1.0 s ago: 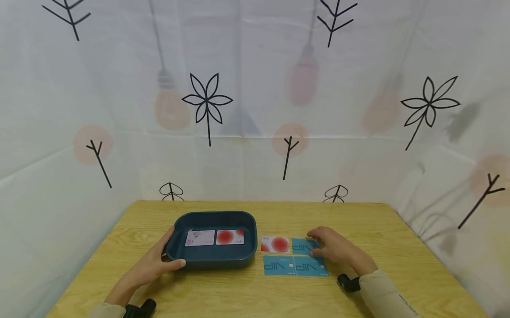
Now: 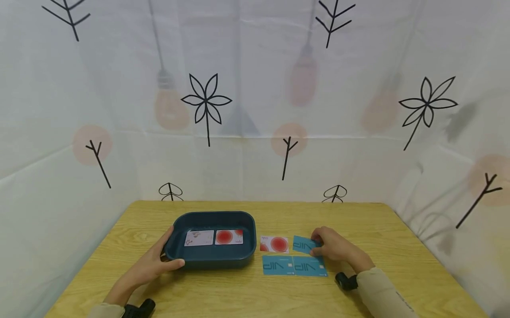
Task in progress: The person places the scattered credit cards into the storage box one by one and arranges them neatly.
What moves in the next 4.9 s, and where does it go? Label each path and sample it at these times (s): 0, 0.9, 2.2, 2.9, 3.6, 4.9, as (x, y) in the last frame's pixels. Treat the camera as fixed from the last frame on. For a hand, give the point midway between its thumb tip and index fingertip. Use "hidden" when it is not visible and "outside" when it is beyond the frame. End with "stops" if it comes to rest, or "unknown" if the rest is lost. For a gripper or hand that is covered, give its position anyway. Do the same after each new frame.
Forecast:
teal VIP card: (307, 246) (307, 245) (309, 244) (307, 241) (306, 240) (302, 234)
right hand: (319, 248) (318, 247) (324, 248) (322, 237) (321, 236) (317, 231)

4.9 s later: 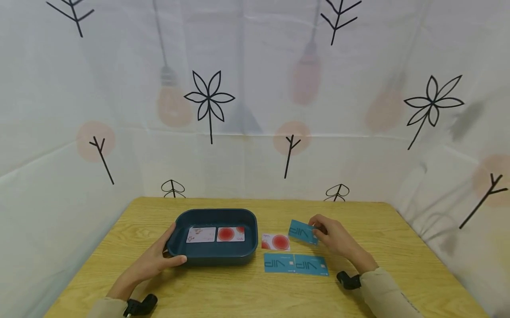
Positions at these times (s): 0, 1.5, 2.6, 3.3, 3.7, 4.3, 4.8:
teal VIP card: (304, 232) (278, 229) (240, 231) (222, 231) (212, 235) (203, 238) (198, 244)
right hand: (319, 230) (293, 227) (254, 227) (235, 226) (224, 229) (214, 233) (209, 237)

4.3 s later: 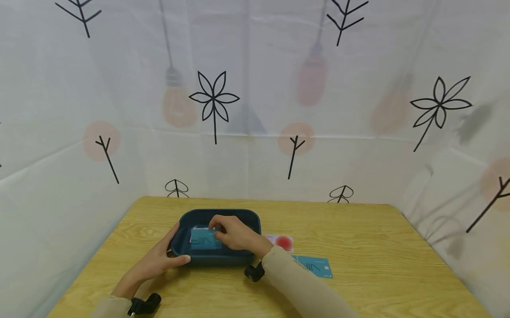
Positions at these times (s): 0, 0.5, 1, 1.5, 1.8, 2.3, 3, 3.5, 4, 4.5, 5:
teal VIP card: (206, 238) (201, 244) (201, 246) stops
right hand: (217, 233) (212, 237) (211, 240) (212, 243) (212, 244) (213, 245) (213, 244) (216, 242) (230, 237) (246, 235) (262, 234)

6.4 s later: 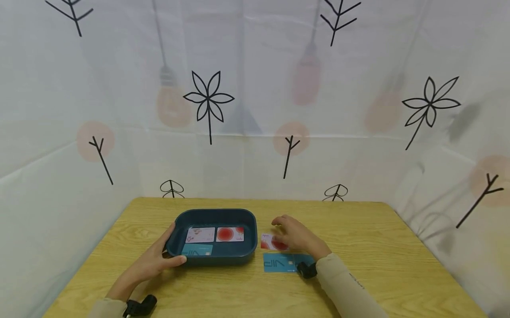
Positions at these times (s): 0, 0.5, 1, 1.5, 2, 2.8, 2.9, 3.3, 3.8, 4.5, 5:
white card with red circles: (274, 242) (274, 242) (275, 241) (275, 242) (275, 241) (276, 239) (276, 238) (277, 237) (276, 234) (273, 231) (273, 225)
right hand: (280, 232) (280, 235) (281, 236) (281, 237) (284, 240) (290, 242) (291, 241) (291, 242) (291, 232) (286, 227) (285, 222)

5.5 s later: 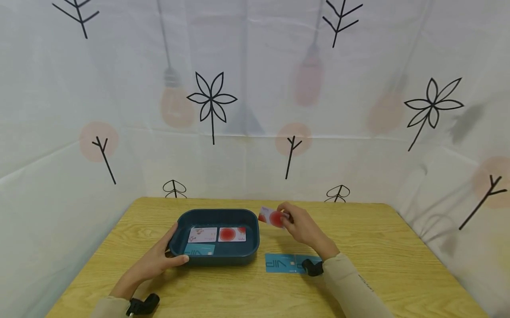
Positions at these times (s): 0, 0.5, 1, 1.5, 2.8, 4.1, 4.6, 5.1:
white card with red circles: (273, 218) (265, 218) (256, 224) (247, 228) (232, 237) (230, 242) (230, 245) (230, 247)
right hand: (286, 217) (279, 218) (270, 224) (261, 227) (244, 235) (240, 237) (241, 241) (241, 243)

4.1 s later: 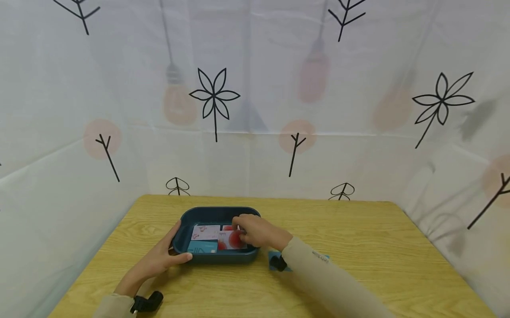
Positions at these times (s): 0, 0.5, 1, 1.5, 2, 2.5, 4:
right hand: (243, 236) (244, 239) (244, 241) (244, 242) (244, 242) (243, 238) (284, 238)

